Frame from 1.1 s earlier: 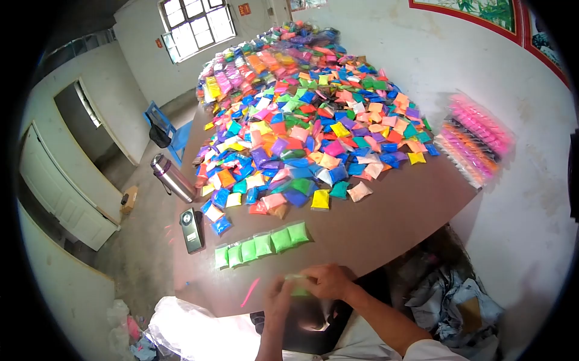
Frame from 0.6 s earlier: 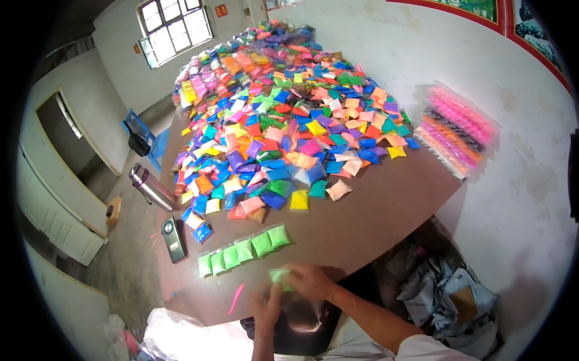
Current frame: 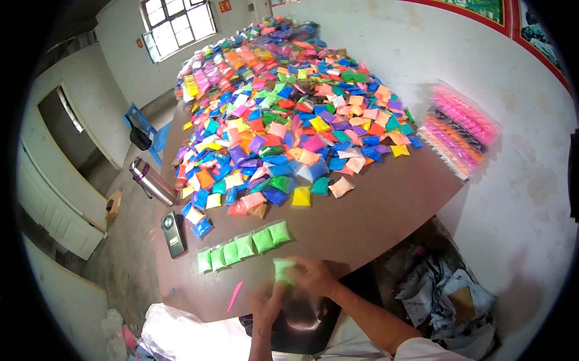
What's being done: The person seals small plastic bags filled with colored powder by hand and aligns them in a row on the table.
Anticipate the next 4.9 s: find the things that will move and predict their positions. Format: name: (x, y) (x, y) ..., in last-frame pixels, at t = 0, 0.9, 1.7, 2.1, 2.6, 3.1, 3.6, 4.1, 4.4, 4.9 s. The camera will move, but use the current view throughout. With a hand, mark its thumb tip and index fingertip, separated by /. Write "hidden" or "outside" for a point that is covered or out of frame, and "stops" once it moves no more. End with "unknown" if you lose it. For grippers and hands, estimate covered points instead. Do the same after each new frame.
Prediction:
small bag of light green powder: (285, 271) (280, 279) (282, 284) (279, 284) (279, 286) (281, 286) (282, 287) (275, 279) (277, 283) (283, 285)
left hand: (279, 281)/(280, 280) (275, 282)/(278, 282) (275, 281)/(277, 280) (268, 279)/(271, 280) (272, 280)/(271, 276) (275, 281)/(275, 279) (269, 279)/(272, 281) (270, 278)/(272, 283) (268, 281)/(270, 287) (270, 283)/(271, 288)
right hand: (286, 272)/(284, 264) (282, 275)/(278, 270) (283, 276)/(282, 273) (277, 283)/(275, 274) (277, 285)/(277, 272) (281, 288)/(279, 279) (280, 288)/(279, 279) (280, 283)/(279, 275) (279, 284)/(278, 277) (279, 279)/(282, 274)

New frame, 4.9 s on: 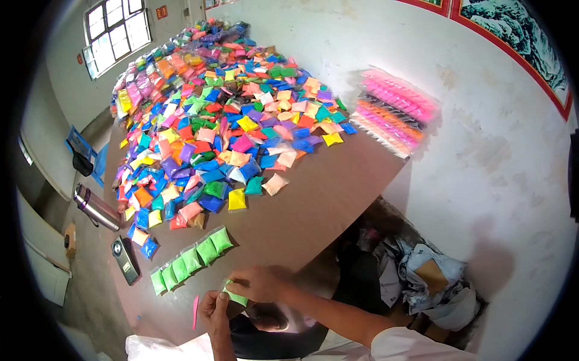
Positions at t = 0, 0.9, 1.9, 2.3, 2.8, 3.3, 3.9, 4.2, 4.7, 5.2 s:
small bag of light green powder: (235, 293) (228, 288) (231, 278) (229, 281) (231, 282) (232, 285) (233, 290) (233, 293) (234, 297) (231, 289)
left hand: (223, 294)/(226, 298) (237, 292)/(237, 294) (234, 288)/(234, 296) (229, 290)/(232, 297) (232, 291)/(236, 300) (229, 290)/(232, 301) (227, 290)/(231, 301) (226, 290)/(229, 302) (221, 291)/(227, 299) (222, 287)/(226, 298)

